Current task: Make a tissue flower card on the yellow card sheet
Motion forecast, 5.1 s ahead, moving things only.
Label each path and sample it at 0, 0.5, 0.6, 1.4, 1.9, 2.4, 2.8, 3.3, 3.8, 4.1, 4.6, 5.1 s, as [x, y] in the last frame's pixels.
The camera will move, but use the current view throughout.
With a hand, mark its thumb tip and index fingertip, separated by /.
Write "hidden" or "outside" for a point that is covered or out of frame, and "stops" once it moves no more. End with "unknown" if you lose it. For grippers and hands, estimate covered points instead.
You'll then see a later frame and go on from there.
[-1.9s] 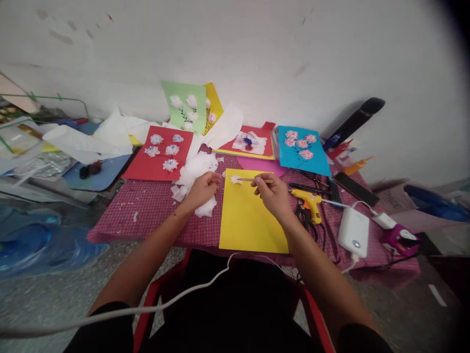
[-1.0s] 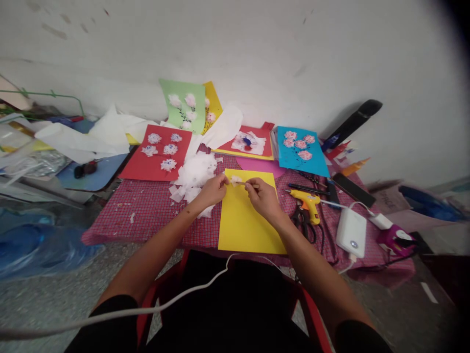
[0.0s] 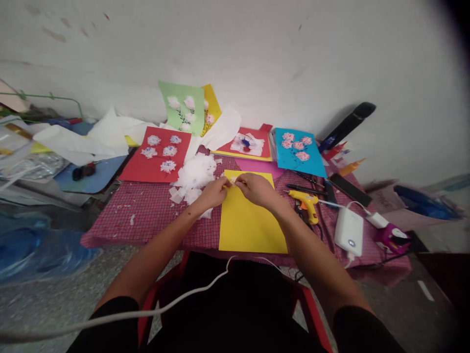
wooden pencil: [238, 183] [243, 182] [245, 182] [252, 196] [223, 195] [227, 192] [234, 195] [244, 201] [244, 200] [240, 201] [242, 202] [242, 195]
small white tissue piece: hidden hidden hidden hidden hidden [208, 191] [221, 198] [229, 202] [226, 198] [222, 198] [227, 203] [232, 192]
left hand: [223, 189]/[231, 187] [223, 191]/[232, 188] [223, 190]/[231, 188] [194, 187]/[197, 186] [195, 202]/[199, 197] [197, 201]/[200, 195] [213, 197]/[216, 195] [210, 200]/[217, 198] [213, 201]/[219, 195] [219, 201]/[221, 202] [222, 202]/[229, 201] [228, 194]/[231, 195]
right hand: [237, 183]/[236, 187] [243, 181]/[240, 184] [245, 182]/[243, 186] [254, 196]/[252, 197] [222, 197]/[221, 198] [231, 192]/[230, 195] [243, 194]/[240, 195] [248, 202]/[245, 203] [250, 200]/[248, 201] [248, 201]/[246, 202] [246, 202]/[245, 204] [243, 196]/[242, 196]

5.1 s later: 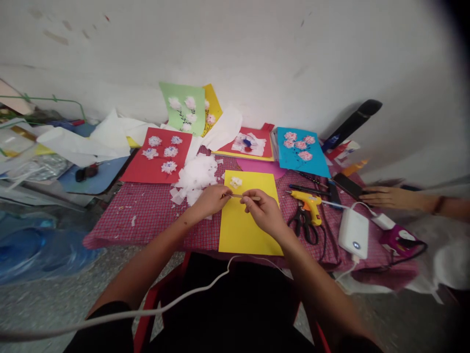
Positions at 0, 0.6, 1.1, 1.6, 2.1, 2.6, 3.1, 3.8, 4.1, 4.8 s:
wooden pencil: [243, 196] [239, 173] [240, 171] [238, 173] [250, 178] [254, 185] [254, 189] [251, 195] [251, 196] [252, 201]
small white tissue piece: [232, 192] [238, 181] [237, 182] [236, 182] [234, 187] [234, 188] [235, 194] [232, 198] stops
left hand: [229, 195]/[232, 196] [232, 181]/[233, 185] [232, 180]/[236, 183] [231, 180]/[233, 183] [235, 182]/[236, 179] [233, 195]/[234, 185] [234, 196]/[234, 196] [234, 199]/[233, 187] [234, 197]/[232, 193] [232, 201]/[232, 196]
right hand: [244, 197]/[242, 197] [237, 165]/[240, 173] [238, 166]/[240, 173] [235, 166]/[237, 173] [259, 167]/[259, 173] [267, 177]/[265, 181] [268, 180]/[265, 185] [264, 190]/[262, 192] [266, 191]/[263, 193] [267, 203]/[263, 200]

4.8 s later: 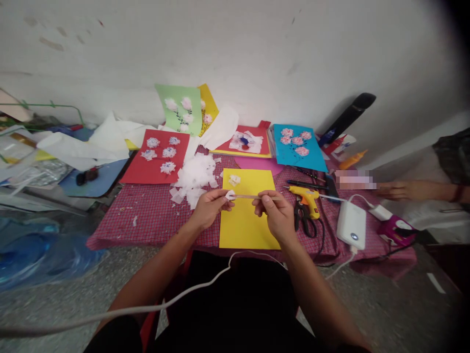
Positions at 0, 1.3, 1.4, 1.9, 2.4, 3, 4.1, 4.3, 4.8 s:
wooden pencil: [250, 197] [250, 199] [250, 200] [249, 201] [249, 206] [246, 197] [235, 170] stops
small white tissue piece: [230, 195] [229, 200] [229, 200] [230, 203] [231, 209] hidden [235, 180] stops
left hand: [230, 198]/[230, 193] [229, 203]/[230, 197] [230, 204]/[231, 198] [232, 205]/[233, 200] [231, 211]/[239, 208] [234, 201]/[240, 197] [229, 180]/[232, 180] stops
right hand: [264, 197]/[260, 196] [264, 198]/[261, 197] [265, 197]/[261, 197] [263, 198]/[259, 199] [259, 200]/[255, 204] [248, 197]/[249, 196] [235, 165]/[234, 169] stops

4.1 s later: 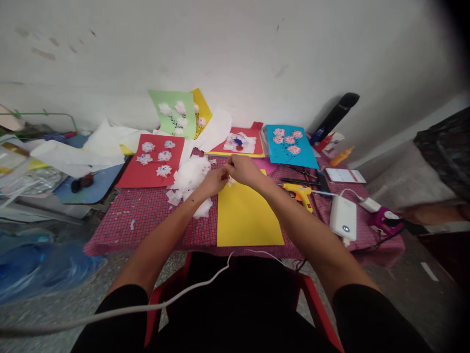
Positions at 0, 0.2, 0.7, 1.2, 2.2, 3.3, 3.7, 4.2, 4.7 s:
wooden pencil: [230, 171] [230, 171] [231, 171] [230, 171] [245, 175] [246, 172] [245, 179] stops
left hand: [225, 180]/[227, 180] [225, 180]/[228, 180] [226, 179]/[229, 179] [223, 181]/[228, 180] [223, 175]/[228, 176] [222, 178]/[226, 182] [219, 182]/[219, 186] [214, 176]/[211, 180] [217, 178]/[213, 184]
right hand: [229, 166]/[229, 169] [229, 166]/[229, 169] [231, 166]/[231, 170] [230, 166]/[230, 169] [248, 169]/[248, 174] [253, 169]/[252, 172] [249, 174]/[249, 178] [243, 179]/[243, 181] [246, 177]/[246, 179]

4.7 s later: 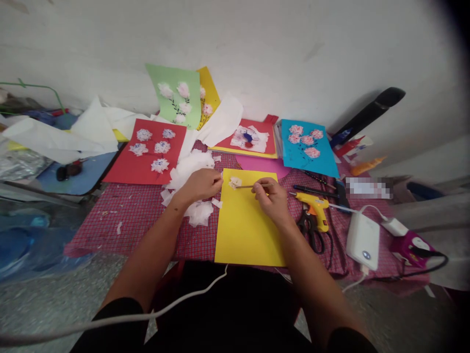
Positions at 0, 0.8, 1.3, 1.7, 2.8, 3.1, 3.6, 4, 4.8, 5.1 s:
wooden pencil: [251, 186] [250, 184] [250, 184] [249, 185] [251, 185] [249, 187] [247, 189] [246, 197] [243, 203] [241, 217]
left hand: [220, 181]/[215, 187] [222, 182]/[222, 184] [220, 187]/[232, 185] [221, 185]/[231, 183] [219, 175]/[226, 175] [223, 175]/[227, 173] [219, 175]/[222, 172] [221, 176]/[223, 173] stops
right hand: [256, 184]/[255, 186] [252, 185]/[252, 185] [252, 184]/[252, 185] [252, 185]/[252, 186] [251, 186]/[250, 187] [258, 184]/[257, 188] [253, 186]/[253, 190] [259, 185]/[258, 189] [250, 189]/[250, 194] [237, 209]/[241, 212]

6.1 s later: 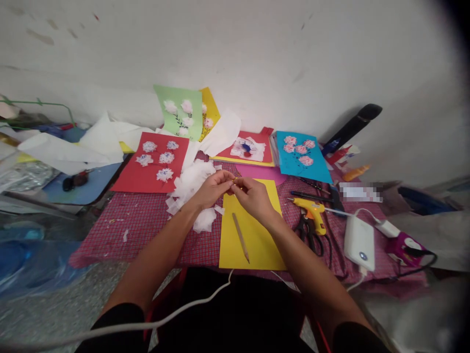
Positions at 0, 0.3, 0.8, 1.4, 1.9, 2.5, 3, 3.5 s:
left hand: [235, 183]/[233, 180] [236, 183]/[235, 181] [239, 184]/[238, 184] [239, 183]/[239, 185] [243, 184]/[242, 186] [205, 194]/[205, 205] [222, 214]/[221, 210] [218, 208]/[220, 205]
right hand: [234, 187]/[232, 187] [235, 186]/[234, 190] [237, 187]/[238, 190] [241, 187]/[241, 191] [243, 190]/[240, 192] [298, 236]/[296, 241] [306, 247]/[304, 254] [298, 247]/[293, 246]

